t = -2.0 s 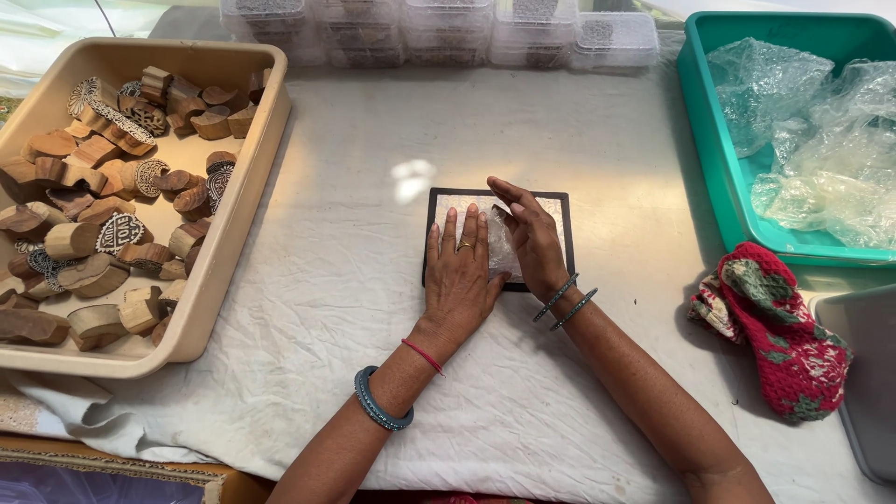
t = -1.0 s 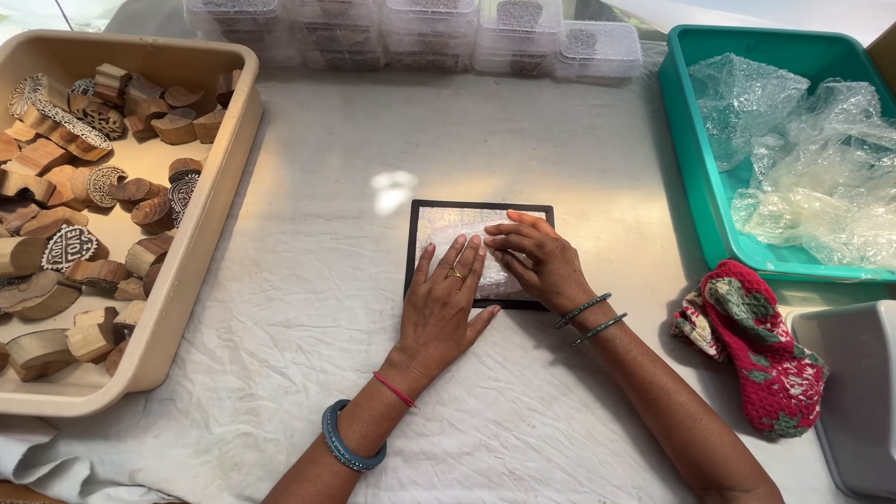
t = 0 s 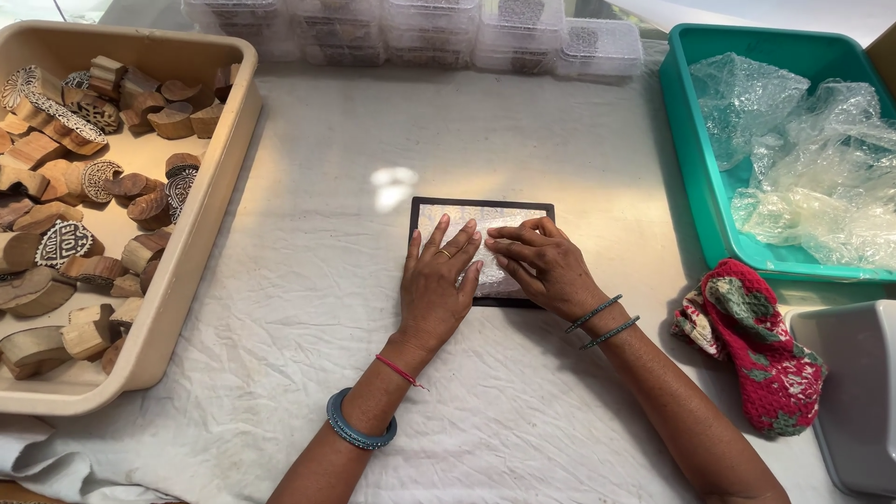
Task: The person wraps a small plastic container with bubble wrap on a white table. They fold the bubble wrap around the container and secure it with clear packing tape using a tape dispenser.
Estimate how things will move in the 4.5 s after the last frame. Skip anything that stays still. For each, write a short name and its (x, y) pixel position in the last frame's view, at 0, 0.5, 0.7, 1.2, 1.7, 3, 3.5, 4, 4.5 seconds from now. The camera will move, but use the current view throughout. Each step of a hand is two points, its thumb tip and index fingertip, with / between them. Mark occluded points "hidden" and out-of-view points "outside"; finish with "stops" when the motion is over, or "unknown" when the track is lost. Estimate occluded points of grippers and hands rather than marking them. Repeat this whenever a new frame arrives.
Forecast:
right hand: (498, 262)/(488, 244) (507, 273)/(497, 245) (529, 239)/(522, 211) (512, 267)/(505, 236) (511, 259)/(510, 237) (495, 292)/(493, 249) outside outside outside

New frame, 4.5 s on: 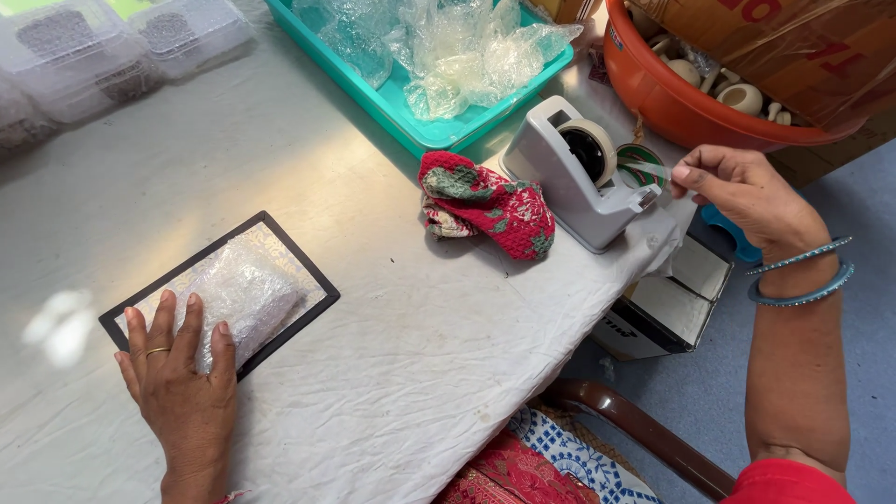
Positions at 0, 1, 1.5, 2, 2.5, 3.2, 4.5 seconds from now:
strip of clear tape: (648, 169) (654, 250) (288, 318) (230, 306) (237, 307) hidden hidden
left hand: (225, 329)/(204, 304) (217, 333)/(190, 304) (232, 324)/(205, 295) (234, 321)/(204, 292) (237, 320)/(206, 291) (240, 319)/(207, 291) (226, 332)/(179, 303)
right hand: (679, 173)/(670, 179) (673, 234)/(669, 245) (286, 314)/(314, 306) (214, 304)/(247, 288) (223, 298)/(247, 280) (264, 290)/(296, 235) (621, 149)/(629, 142)

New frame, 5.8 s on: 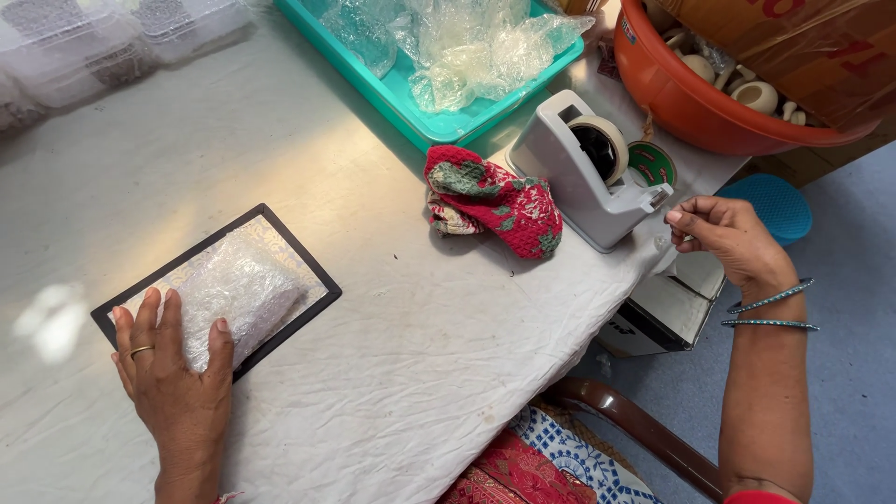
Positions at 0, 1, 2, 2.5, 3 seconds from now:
bubble-wrapped small plastic container: (231, 297) (226, 307) (227, 312) (196, 278) (238, 305)
strip of clear tape: (664, 238) (206, 291) hidden hidden hidden
left hand: (224, 326)/(177, 299) (236, 317)/(173, 287) (217, 317)/(166, 281) (92, 346)/(69, 308) (197, 324)/(149, 304)
right hand: (673, 213)/(670, 221) (191, 285)/(217, 267) (275, 220)/(297, 210) (270, 267)/(242, 213) (287, 281)/(256, 230)

